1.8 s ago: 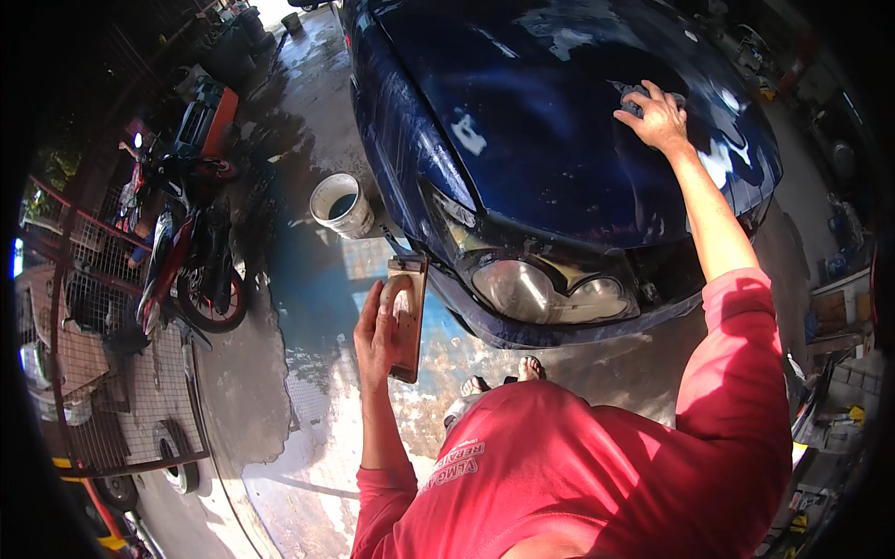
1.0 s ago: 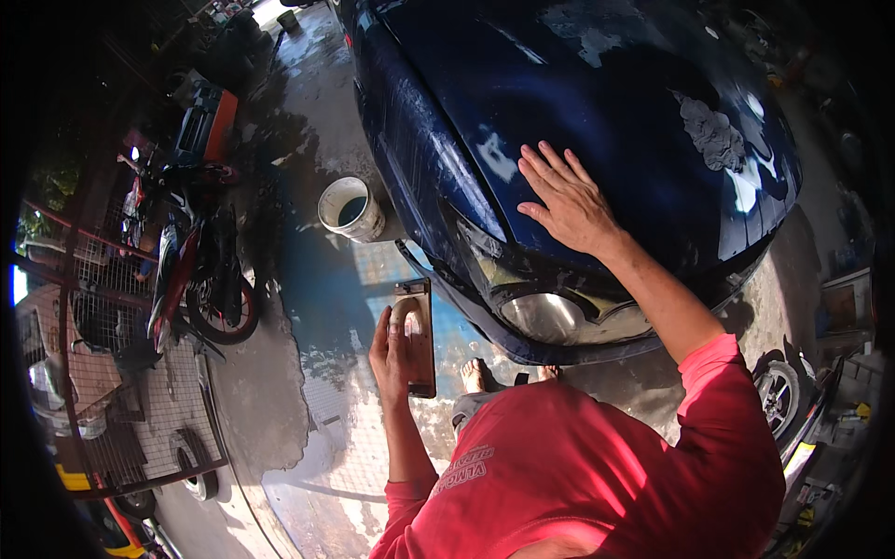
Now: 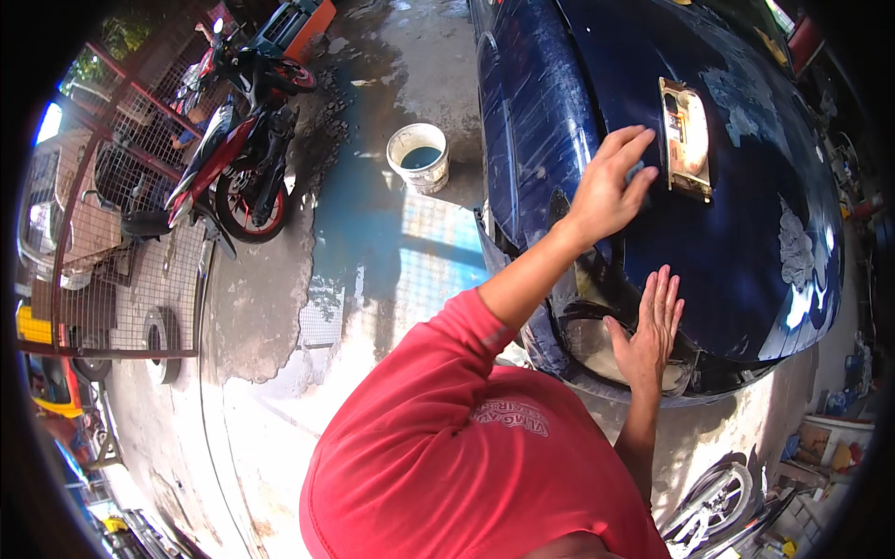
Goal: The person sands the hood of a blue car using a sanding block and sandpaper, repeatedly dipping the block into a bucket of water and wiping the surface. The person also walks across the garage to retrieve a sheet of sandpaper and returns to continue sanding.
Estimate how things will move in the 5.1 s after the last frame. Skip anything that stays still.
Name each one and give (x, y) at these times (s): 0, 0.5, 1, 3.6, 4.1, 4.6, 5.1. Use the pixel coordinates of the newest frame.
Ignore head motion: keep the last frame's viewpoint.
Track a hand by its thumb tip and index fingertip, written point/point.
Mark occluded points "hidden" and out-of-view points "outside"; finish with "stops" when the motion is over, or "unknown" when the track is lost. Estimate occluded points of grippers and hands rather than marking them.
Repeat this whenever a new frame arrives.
left hand: (638, 180)/(638, 147) (375, 367)/(372, 363) (377, 191)/(378, 186) (430, 193)/(430, 198) (440, 181)/(435, 187) (423, 186)/(419, 191) (389, 144)/(387, 148)
right hand: (610, 317)/(657, 270) (591, 294)/(655, 266) (524, 188)/(576, 147) unknown

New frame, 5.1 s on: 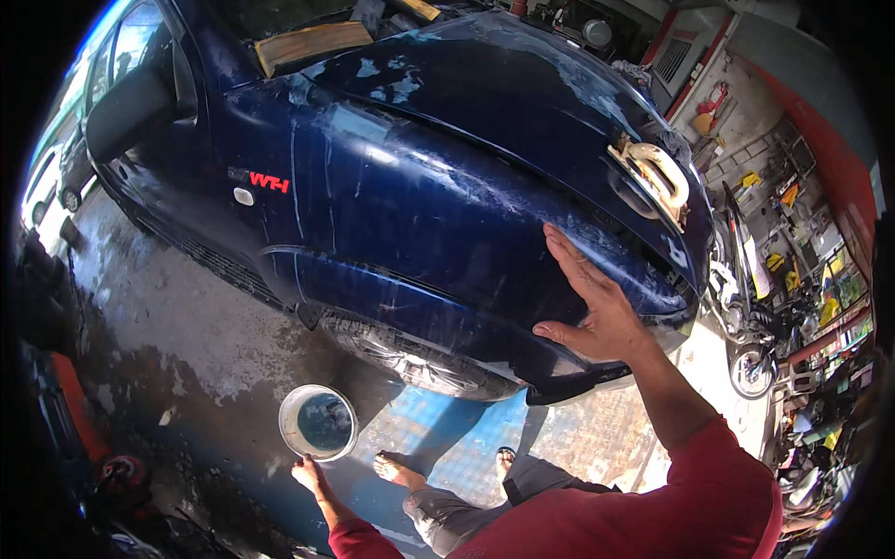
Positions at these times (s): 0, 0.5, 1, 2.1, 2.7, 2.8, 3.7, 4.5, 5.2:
wooden sanding block with handle: (650, 182) (635, 177) (700, 261) (690, 258) (656, 251) (584, 208) (697, 272) (661, 213) (722, 240)
left hand: (306, 455)/(309, 458) (348, 289)/(334, 316) (523, 174)/(486, 138) (460, 180)/(416, 161) (481, 210)/(436, 182) (465, 213)/(429, 184) (695, 294)/(659, 250) (653, 210)/(650, 177) (695, 250)/(693, 227)
right hand: (541, 320)/(552, 235) (654, 163)/(654, 139) (692, 257)/(691, 231) (680, 254)/(683, 226) (653, 246)/(653, 216) (600, 199)/(590, 172) (691, 267)/(690, 244) (670, 164)/(672, 124) (614, 113)/(606, 83)

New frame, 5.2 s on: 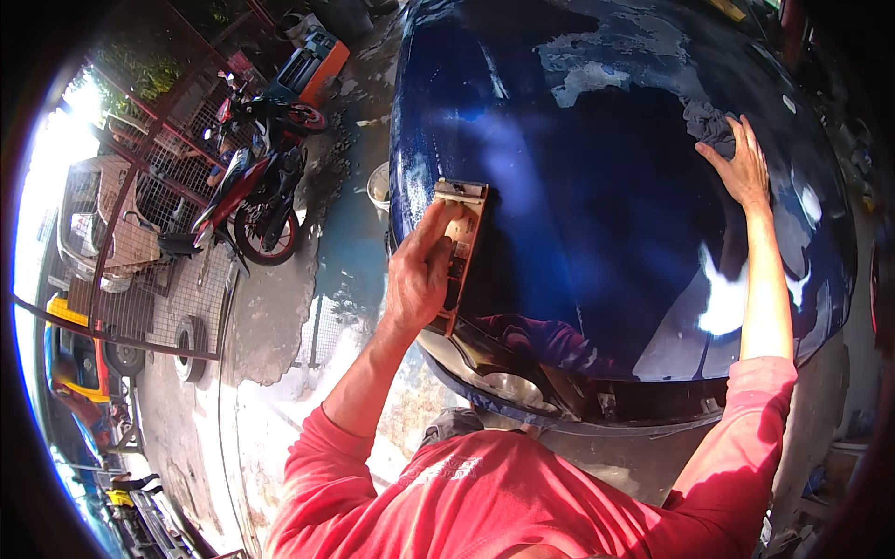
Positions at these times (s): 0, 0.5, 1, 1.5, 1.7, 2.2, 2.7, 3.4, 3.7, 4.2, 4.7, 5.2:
wooden sanding block with handle: (453, 254) (475, 253) (473, 257) (455, 245) (446, 224) (430, 284) (431, 292) (441, 175) (453, 252) (449, 219) (426, 182) (425, 180)
left hand: (437, 220)/(434, 177) (457, 221)/(457, 183) (451, 231)/(456, 189) (431, 222)/(442, 188) (428, 210)/(441, 178) (410, 259)/(425, 228) (406, 272)/(426, 240) (431, 159)/(428, 125) (436, 223)/(438, 187) (434, 193)/(444, 166) (415, 156)/(423, 135) (415, 154)/(428, 139)

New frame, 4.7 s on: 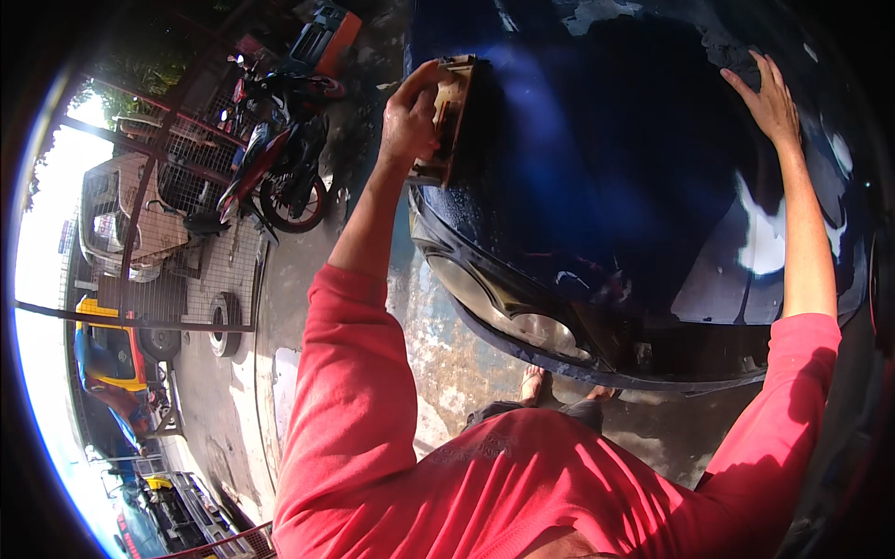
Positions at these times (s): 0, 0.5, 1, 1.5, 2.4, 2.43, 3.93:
wooden sanding block with handle: (443, 119) (443, 117) (438, 106) (453, 71) (488, 164) (482, 136) (472, 189)
left hand: (429, 93)/(437, 73) (429, 91)/(442, 76) (427, 84)/(437, 68) (441, 43)/(442, 31) (468, 131)/(461, 103) (465, 102)/(460, 79) (452, 159)/(448, 125)

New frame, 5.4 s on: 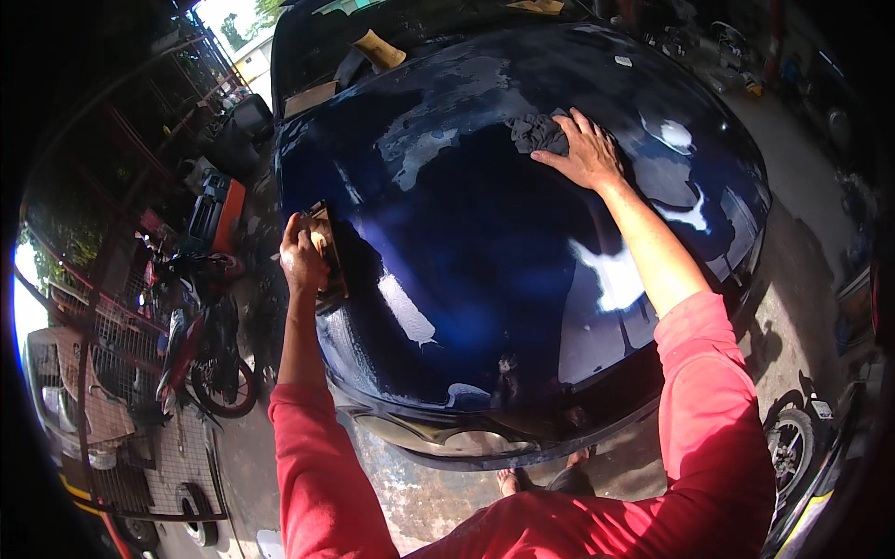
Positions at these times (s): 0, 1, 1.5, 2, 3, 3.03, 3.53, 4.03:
wooden sanding block with handle: (323, 256) (335, 271) (340, 264) (342, 260) hidden hidden hidden hidden
left hand: (306, 236)/(304, 220) (318, 253)/(318, 234) (319, 233)/(316, 216) (326, 226)/(315, 212) (594, 455)/(588, 447) (599, 454)/(593, 446) (685, 386)/(680, 382) (732, 368)/(729, 368)
right hand: (536, 157)/(560, 115) (536, 160)/(558, 116) (566, 277)/(625, 210) outside (649, 558)/outside outside (670, 529)/(662, 538) (740, 473)/(737, 481)

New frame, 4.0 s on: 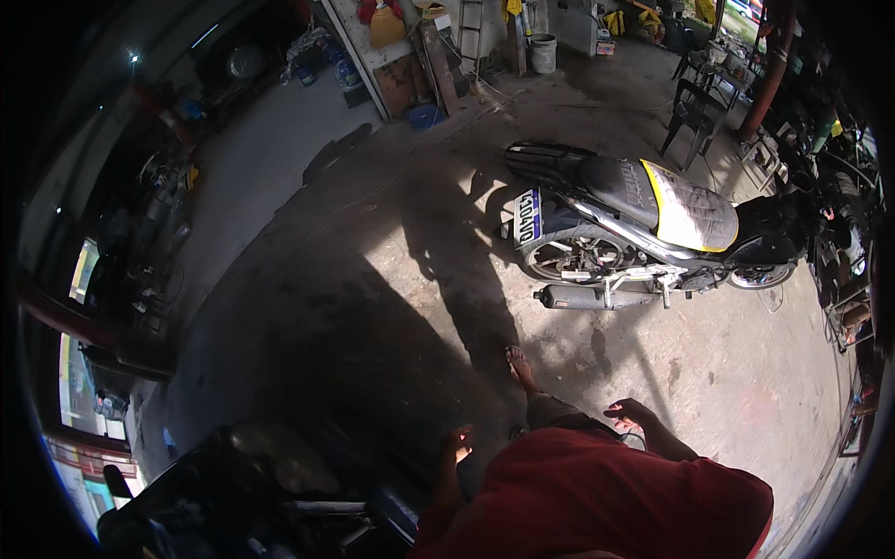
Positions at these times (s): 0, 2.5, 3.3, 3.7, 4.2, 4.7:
right hand: (603, 412)/(612, 416) outside (482, 204)/(484, 207) (504, 153)/(509, 159) (552, 147)/(554, 154) (547, 108)/(546, 114)

